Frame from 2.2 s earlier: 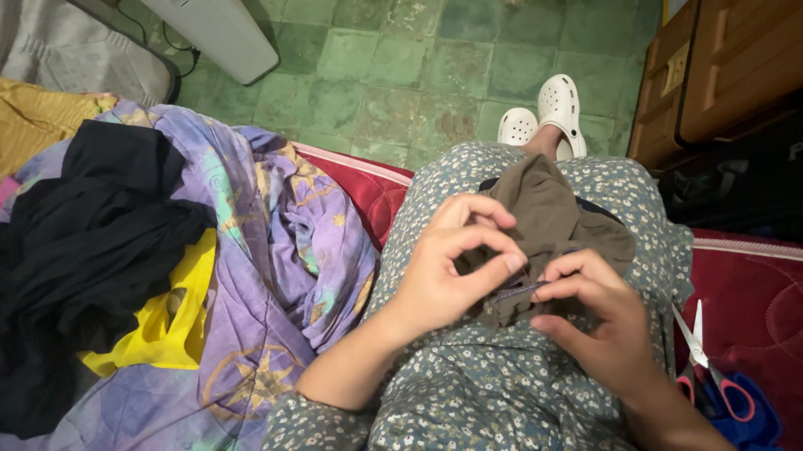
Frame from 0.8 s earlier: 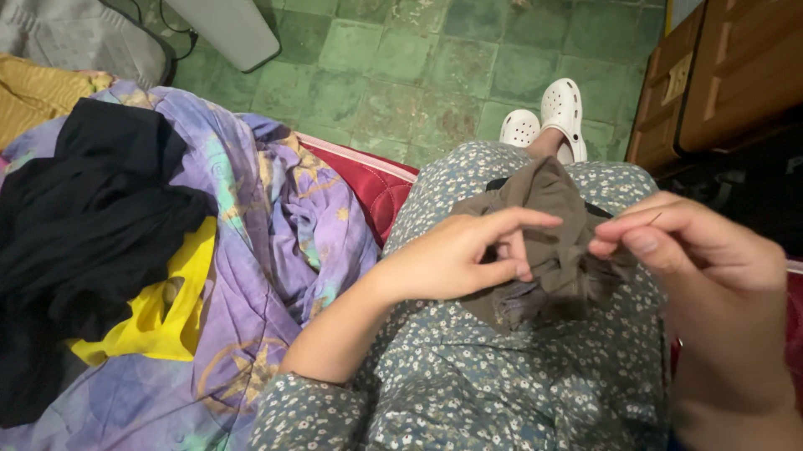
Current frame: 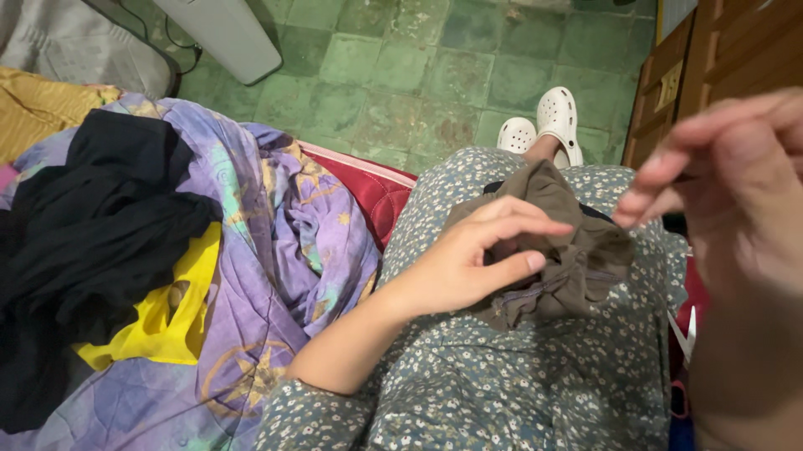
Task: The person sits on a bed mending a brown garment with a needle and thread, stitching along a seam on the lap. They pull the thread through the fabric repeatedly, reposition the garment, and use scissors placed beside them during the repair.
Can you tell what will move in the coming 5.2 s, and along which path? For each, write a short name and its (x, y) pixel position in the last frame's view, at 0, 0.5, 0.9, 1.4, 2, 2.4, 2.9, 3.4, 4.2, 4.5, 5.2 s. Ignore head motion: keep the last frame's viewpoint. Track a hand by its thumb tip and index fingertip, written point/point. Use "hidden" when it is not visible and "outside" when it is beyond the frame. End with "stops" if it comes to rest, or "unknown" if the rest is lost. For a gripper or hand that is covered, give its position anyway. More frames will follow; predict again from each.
brown garment: (546, 244) (544, 243) (544, 243) (544, 243) (544, 243) (544, 243) (543, 237) (540, 251) (540, 251) (540, 251) (524, 241)
sewing needle with thread: (666, 163) (654, 133) (564, 213) (563, 192) (573, 182) (578, 179) hidden hidden hidden hidden hidden
left hand: (535, 267)/(556, 238) (544, 219)/(553, 222) (526, 173)/(543, 174) (507, 242)/(512, 205) (530, 260)/(540, 261) (534, 258)/(539, 259) (518, 249)/(524, 247) (456, 220)/(492, 210) (493, 251)/(531, 278) (462, 279)/(468, 309) (460, 255)/(468, 266)
right hand: (752, 130)/(692, 146) (643, 152)/(618, 172) (561, 228)/(538, 223) (557, 201)/(550, 181) (563, 188)/(558, 169) (569, 185)/(563, 168) (620, 242)/(617, 224) (623, 425)/(610, 408) (753, 436)/(750, 422) (685, 353)/(677, 337) (558, 285)/(561, 284)

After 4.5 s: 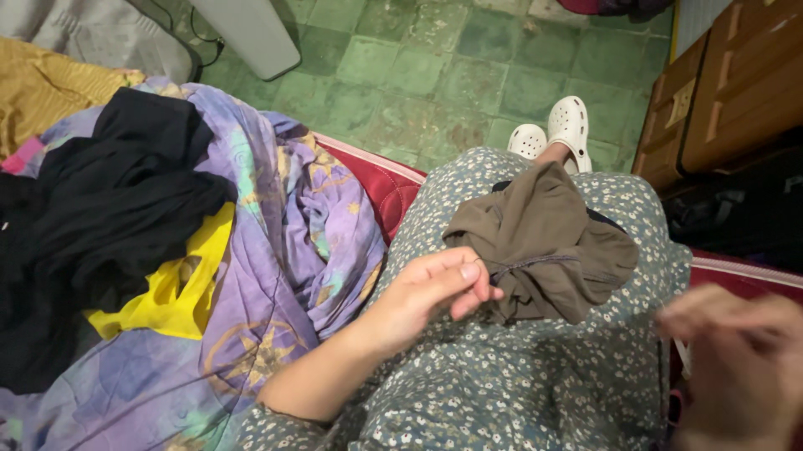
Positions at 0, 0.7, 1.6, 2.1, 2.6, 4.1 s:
brown garment: (542, 243) (533, 230) (539, 219) (551, 221) (556, 220) (554, 214)
left hand: (472, 264)/(477, 294) (471, 241)/(478, 253) (537, 254)/(545, 222) (542, 269)/(543, 259) (538, 263)/(539, 267) (540, 280)/(539, 276)
right hand: (686, 341)/(680, 326) (564, 278)/(567, 277) (595, 281)/(595, 282) (599, 278)/(603, 280) (613, 272)/(610, 270) (557, 302)/(569, 299)

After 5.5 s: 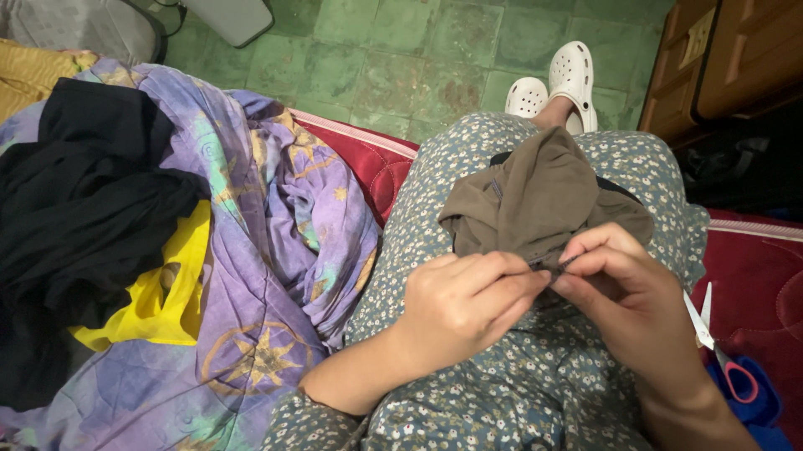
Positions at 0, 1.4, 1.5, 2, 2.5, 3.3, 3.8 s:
sewing needle with thread: (550, 281) (550, 272) (552, 274) (559, 281) (561, 279) (550, 266) (547, 261)
left hand: (534, 291)/(541, 280) (531, 270)/(535, 265) (531, 270)/(535, 265) (532, 271)/(534, 267) (536, 276)/(533, 267) (529, 267)/(539, 258) (536, 260)/(539, 253)
right hand: (560, 285)/(563, 281) (564, 295)/(571, 300) (567, 297)/(576, 303) (569, 303)/(591, 311) (567, 299)/(588, 307) (561, 289)/(572, 296) (549, 292)/(557, 284)

